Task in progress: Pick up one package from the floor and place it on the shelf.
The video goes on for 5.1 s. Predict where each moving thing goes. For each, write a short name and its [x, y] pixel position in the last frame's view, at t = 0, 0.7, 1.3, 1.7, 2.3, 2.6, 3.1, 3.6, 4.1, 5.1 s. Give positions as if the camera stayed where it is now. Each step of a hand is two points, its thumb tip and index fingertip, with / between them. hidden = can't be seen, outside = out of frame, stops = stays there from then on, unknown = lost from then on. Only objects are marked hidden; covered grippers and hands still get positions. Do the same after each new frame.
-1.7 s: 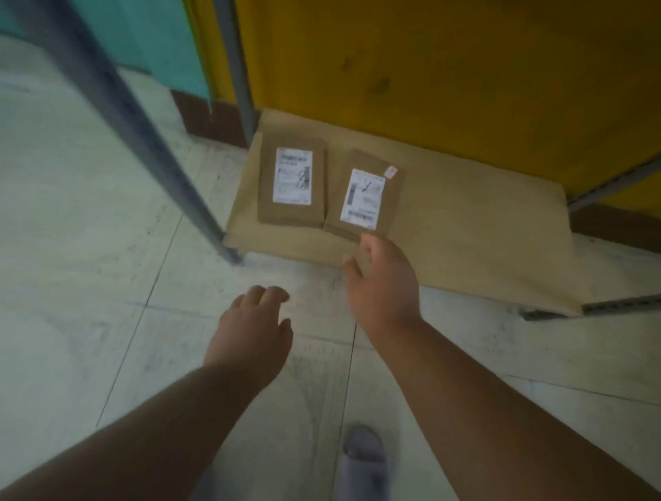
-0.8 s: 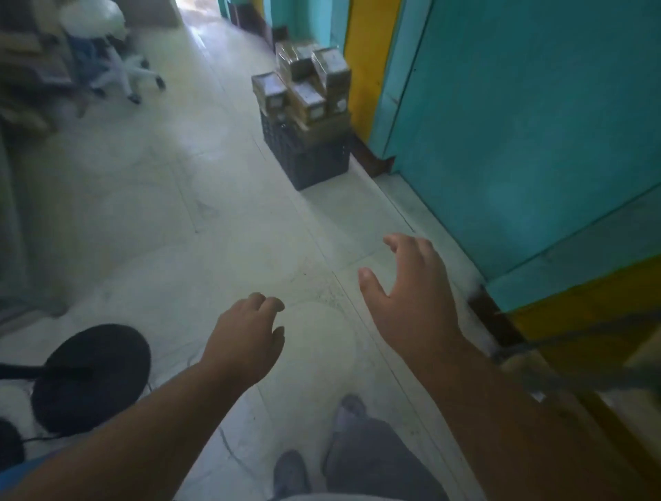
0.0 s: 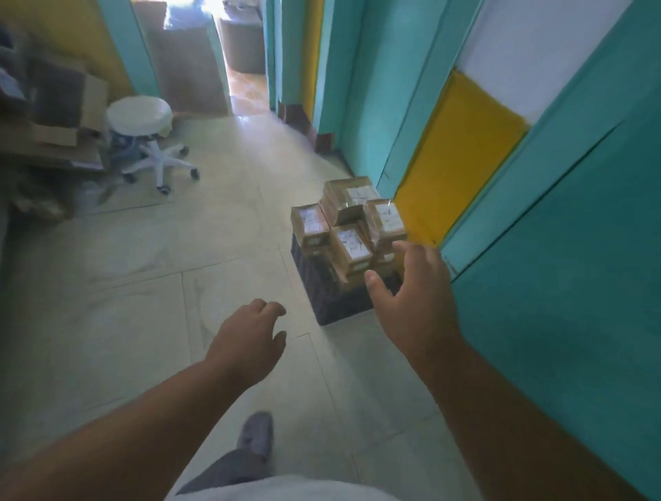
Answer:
taped cardboard box marked 1-6: [384, 222] [384, 222] [385, 213] [385, 185] [416, 148] [505, 237] outside hidden hidden hidden
left hand: [285, 331]/[283, 308] [349, 205]/[349, 201] [350, 225]/[350, 222] [382, 168]/[378, 183] [417, 119]/[421, 137] [522, 155]/[522, 187] outside unknown
right hand: [370, 271]/[393, 246] [396, 180]/[410, 174] [378, 221]/[391, 212] [382, 186]/[402, 176] [415, 139]/[453, 144] [501, 231]/[566, 248] unknown

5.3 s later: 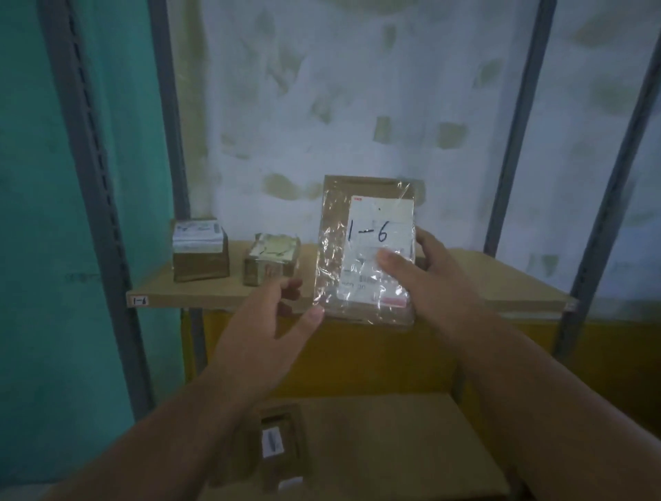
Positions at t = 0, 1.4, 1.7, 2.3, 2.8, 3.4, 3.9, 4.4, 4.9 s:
taped cardboard box marked 1-6: [369, 251] [353, 247] stops
left hand: [322, 312]/[307, 278] [168, 359]/[137, 339] outside outside outside outside outside outside outside
right hand: [378, 253]/[394, 228] [166, 284]/[169, 239] outside outside outside outside outside outside outside

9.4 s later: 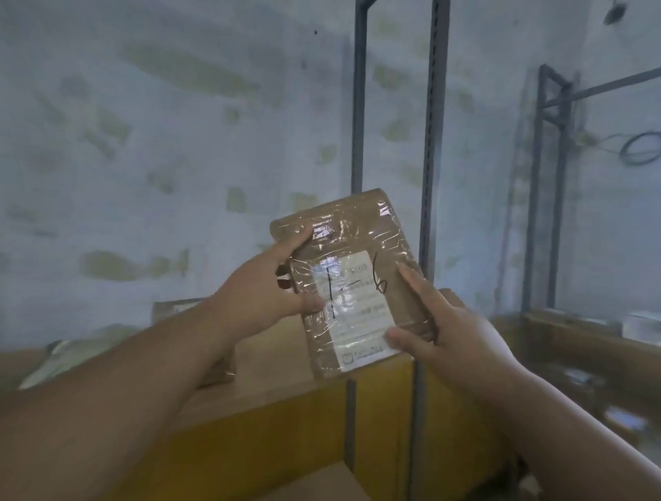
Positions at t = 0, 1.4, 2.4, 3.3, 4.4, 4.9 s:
larger cardboard box marked 1-6: [351, 283] [283, 317] stops
left hand: [325, 309]/[315, 226] [255, 296]/[252, 279] unknown
right hand: [388, 331]/[407, 256] [279, 264]/[284, 240] unknown

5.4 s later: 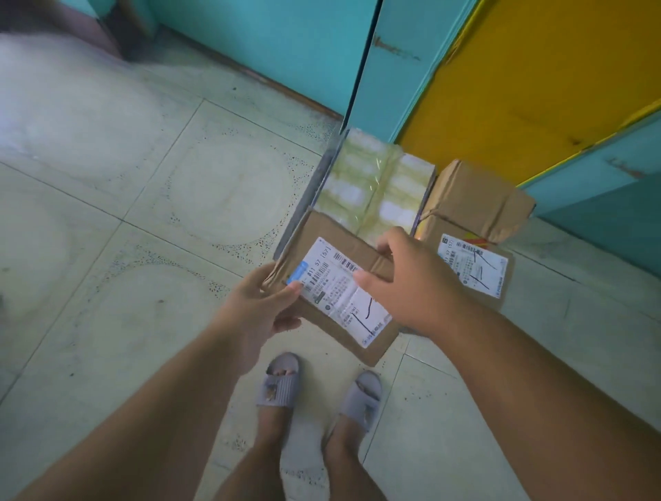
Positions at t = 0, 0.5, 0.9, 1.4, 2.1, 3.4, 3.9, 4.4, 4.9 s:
small cardboard box marked 1-7: [337, 287] outside hidden hidden hidden hidden outside outside hidden

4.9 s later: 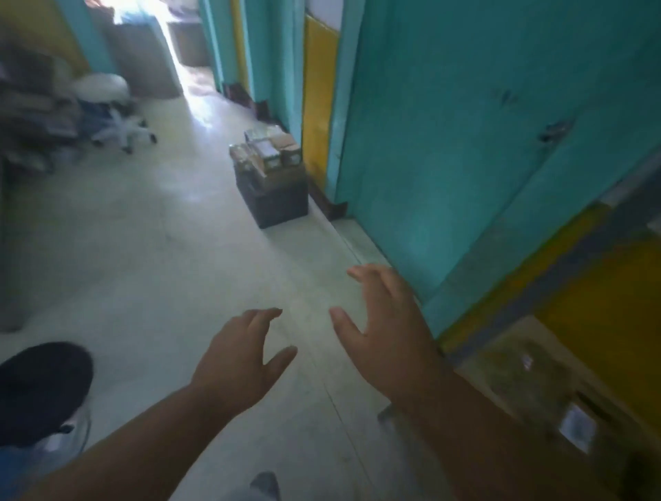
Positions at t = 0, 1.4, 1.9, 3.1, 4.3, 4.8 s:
1-7 box with red-yellow tape: [264, 154] [264, 154] [264, 154] [248, 104] [231, 117] [290, 357]
left hand: [295, 347]/[278, 309] [223, 72]/[226, 67] [233, 81]/[237, 84] [240, 95]/[245, 101] [227, 94]/[249, 90] [316, 299]/[368, 315]
right hand: [334, 303]/[349, 269] [242, 41]/[255, 34] [250, 58]/[262, 56] [248, 94]/[260, 97] [204, 107]/[216, 110] [246, 321]/[252, 378]

